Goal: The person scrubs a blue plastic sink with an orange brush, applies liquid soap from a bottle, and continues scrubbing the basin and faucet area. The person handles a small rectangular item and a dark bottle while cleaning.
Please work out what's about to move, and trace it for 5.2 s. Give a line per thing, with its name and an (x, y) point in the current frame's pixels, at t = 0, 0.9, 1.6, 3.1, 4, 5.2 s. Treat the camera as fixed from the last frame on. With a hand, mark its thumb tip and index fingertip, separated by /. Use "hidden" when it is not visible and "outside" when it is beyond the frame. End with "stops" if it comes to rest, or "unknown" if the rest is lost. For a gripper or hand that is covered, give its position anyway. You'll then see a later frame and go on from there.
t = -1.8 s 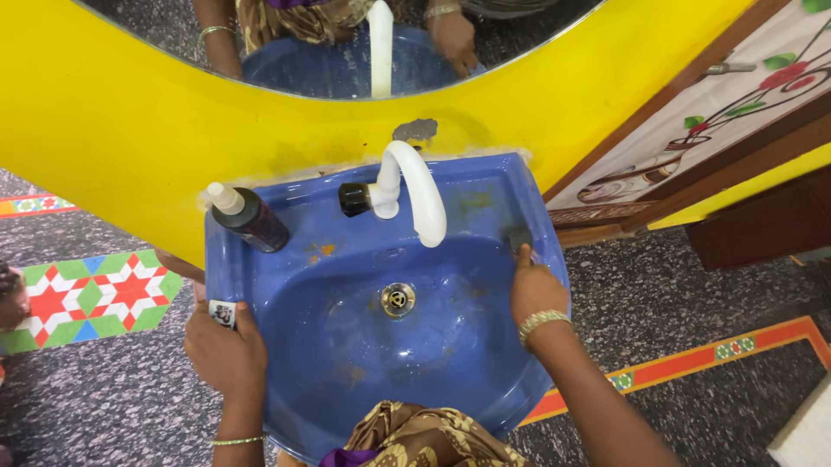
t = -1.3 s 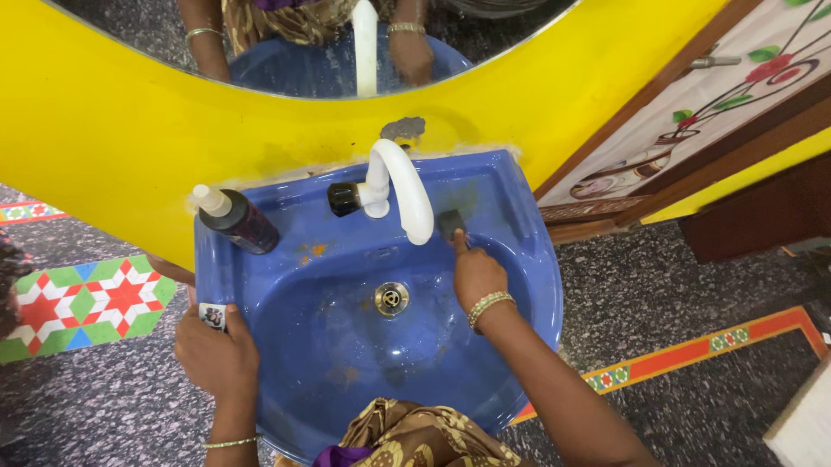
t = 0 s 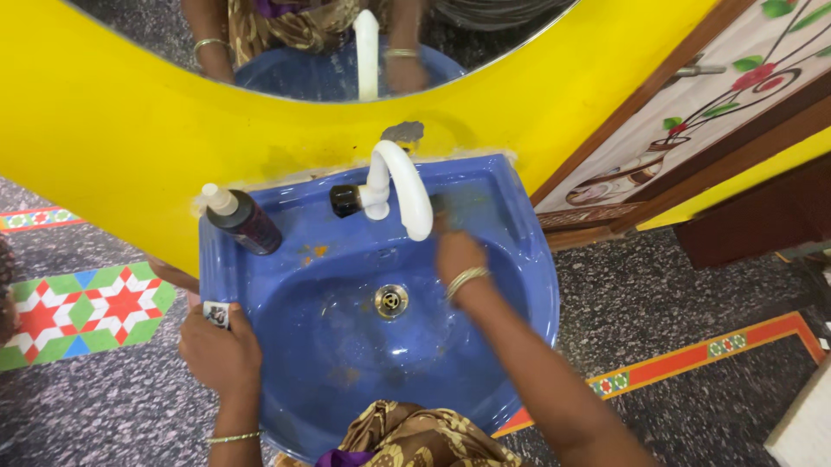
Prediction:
orange scrub brush with dark handle: (443, 218) (439, 198) hidden (443, 232) (493, 214) (490, 175)
right hand: (449, 242)/(450, 248) (441, 219)/(443, 224) (422, 219)/(429, 219) (456, 274)/(452, 236) (501, 243)/(495, 213) (490, 192)/(493, 177)

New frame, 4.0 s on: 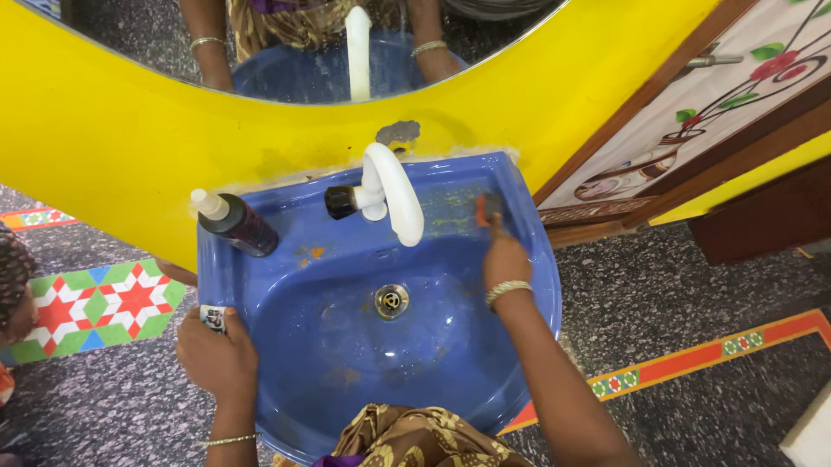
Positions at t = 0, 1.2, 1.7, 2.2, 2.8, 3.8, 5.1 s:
orange scrub brush with dark handle: (491, 213) (488, 173) (431, 171) (414, 189) (393, 210) (536, 221) (520, 170)
right hand: (499, 243)/(494, 211) (487, 190)/(491, 175) (437, 194)/(443, 195) (415, 225)/(418, 224) (405, 225)/(411, 221) (554, 252)/(546, 226) (528, 178)/(530, 182)

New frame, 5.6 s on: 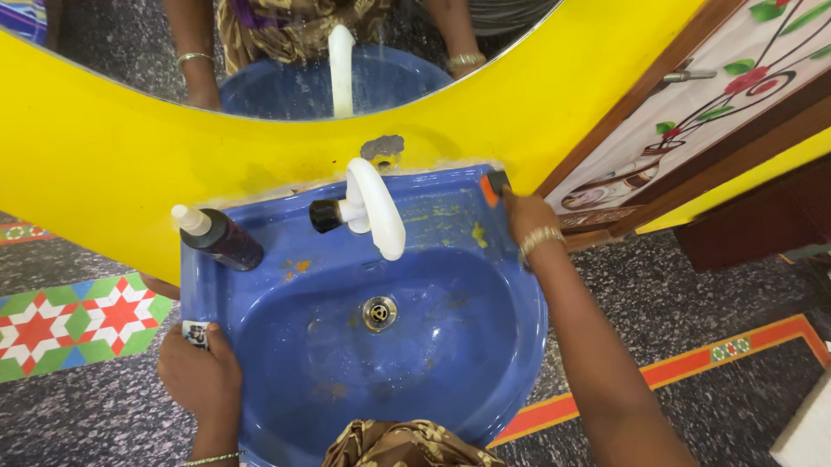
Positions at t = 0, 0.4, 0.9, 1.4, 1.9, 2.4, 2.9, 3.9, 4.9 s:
orange scrub brush with dark handle: (497, 188) (521, 237) (492, 176) (512, 229) (447, 220) (374, 223) (425, 236) (483, 224) (513, 260)
small rectangular printed sachet: (195, 333) (195, 334) (194, 336) (197, 335) (204, 333) (204, 331) (214, 336) (224, 334) (259, 354)
left hand: (215, 326)/(187, 329) (214, 326)/(185, 331) (215, 328)/(186, 332) (217, 328)/(186, 333) (231, 326)/(188, 316) (226, 329)/(183, 317) (230, 331)/(200, 315) (239, 335)/(210, 316) (274, 354)/(244, 342)
right hand: (506, 189)/(516, 205) (538, 256)/(531, 243) (500, 182)/(504, 189) (519, 242)/(527, 258) (463, 246)/(457, 225) (399, 218)/(405, 225) (434, 242)/(429, 239) (491, 238)/(493, 233) (528, 291)/(520, 264)

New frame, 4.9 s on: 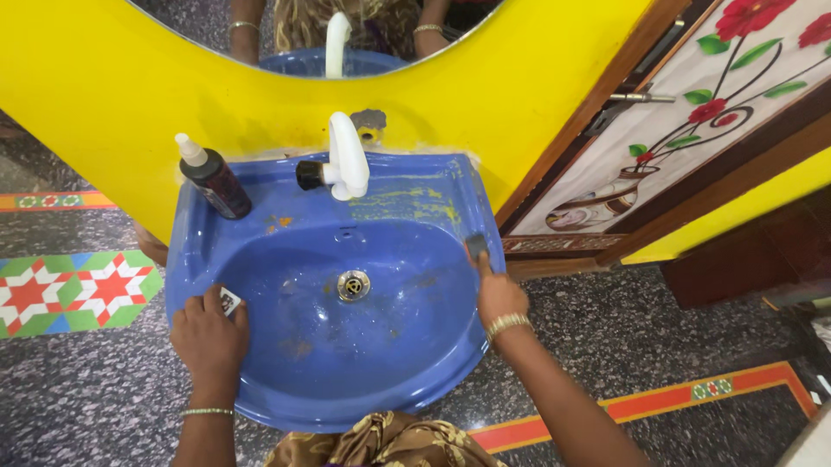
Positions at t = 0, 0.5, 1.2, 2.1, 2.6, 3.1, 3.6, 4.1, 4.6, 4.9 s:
orange scrub brush with dark handle: (478, 250) (472, 241) (472, 246) (505, 235) (499, 208) (489, 175) (512, 300) (505, 289) (441, 213) (351, 220)
small rectangular printed sachet: (229, 301) (230, 303) (230, 307) (228, 309) (225, 312) (224, 313) (225, 311) (224, 312) (220, 314) (216, 315)
left hand: (242, 304)/(216, 288) (244, 308)/(218, 292) (244, 310)/(218, 293) (241, 309)/(218, 293) (239, 312)/(215, 295) (236, 312)/(214, 296) (238, 311)/(217, 293) (238, 314)/(216, 295) (232, 315)/(209, 297) (229, 315)/(206, 298)
right hand: (489, 280)/(485, 256) (489, 266)/(479, 243) (486, 274)/(478, 249) (512, 249)/(511, 235) (511, 217)/(502, 212) (494, 184)/(492, 176) (525, 315)/(518, 297) (519, 308)/(511, 291) (454, 231)/(451, 216) (369, 235)/(367, 224)

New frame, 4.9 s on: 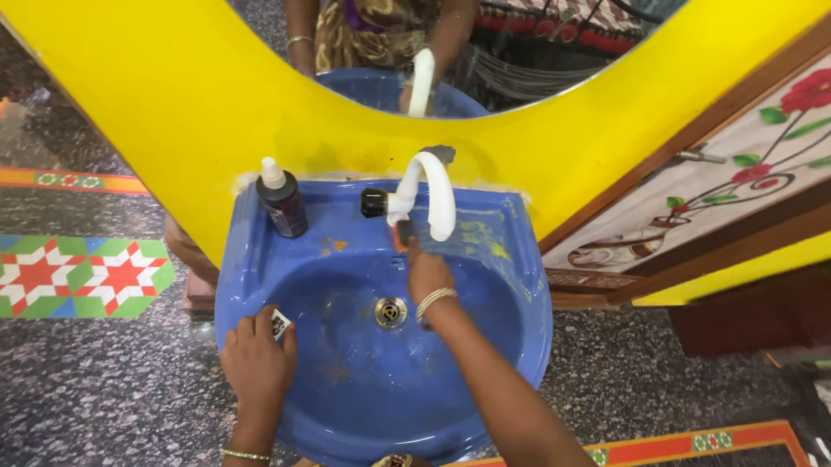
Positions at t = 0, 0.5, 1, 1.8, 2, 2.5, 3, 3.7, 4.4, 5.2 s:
orange scrub brush with dark handle: (405, 237) (432, 235) (384, 248) (396, 256) (383, 276) (392, 289) (480, 306) (485, 307) (476, 309) (462, 303)
dark spray bottle with white nozzle: (283, 204) (283, 204) (287, 195) (264, 215) (292, 232) (358, 305) (450, 325) (453, 326) (445, 330) (434, 326)
small rectangular printed sachet: (279, 323) (266, 274) hidden hidden hidden hidden (399, 328) (400, 341) (259, 363) hidden
left hand: (291, 324)/(270, 305) (280, 258)/(267, 276) (316, 206)/(250, 174) (259, 199)/(262, 186) (281, 224)/(291, 212) (370, 309)/(364, 288) (402, 337)/(385, 329) (402, 339)/(389, 334) (192, 400)/(180, 413) (187, 358)/(176, 369)
right hand: (422, 255)/(419, 243) (441, 252)/(443, 253) (398, 273)/(394, 249) (398, 273)/(408, 258) (367, 295)/(371, 300) (367, 330)/(382, 305) (444, 342)/(466, 321) (449, 343)/(472, 326) (442, 344)/(465, 328) (429, 340)/(450, 325)

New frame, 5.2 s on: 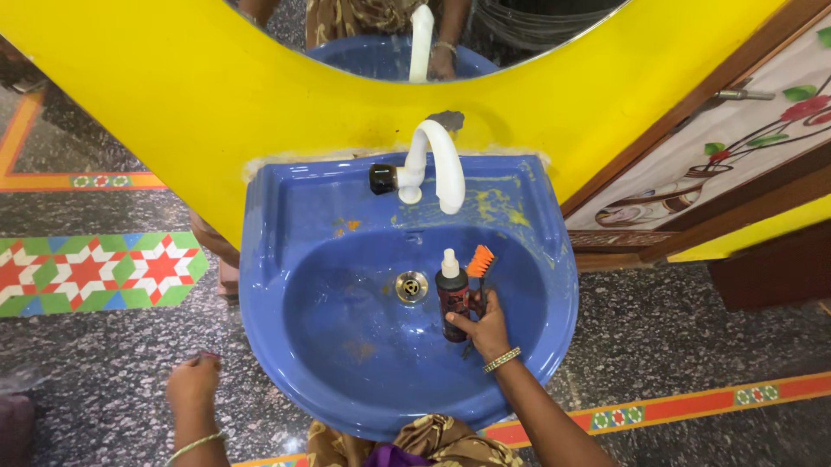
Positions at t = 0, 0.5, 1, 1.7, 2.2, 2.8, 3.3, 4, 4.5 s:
orange scrub brush with dark handle: (480, 276) (482, 281) (448, 300) (458, 296) (448, 292) (425, 292) (422, 295) (418, 279) (419, 278)
dark spray bottle with white nozzle: (453, 301) (453, 301) (422, 326) (425, 340) (414, 357) (415, 373) (408, 390) (334, 274) (341, 271)
left hand: (217, 346)/(209, 357) (217, 252)/(218, 248) (443, 347)/(403, 283) (445, 328)/(423, 279) (427, 330)/(404, 283) (429, 344)/(404, 285) (428, 374)/(406, 303) (346, 237)/(327, 188) (354, 235)/(336, 197)
right hand: (449, 315)/(469, 298) (449, 317)/(470, 300) (424, 344)/(433, 316) (464, 315)/(449, 321) (455, 303)/(450, 307) (440, 308)/(430, 307) (437, 312)/(428, 313) (437, 295)/(428, 299) (436, 294)/(427, 299)

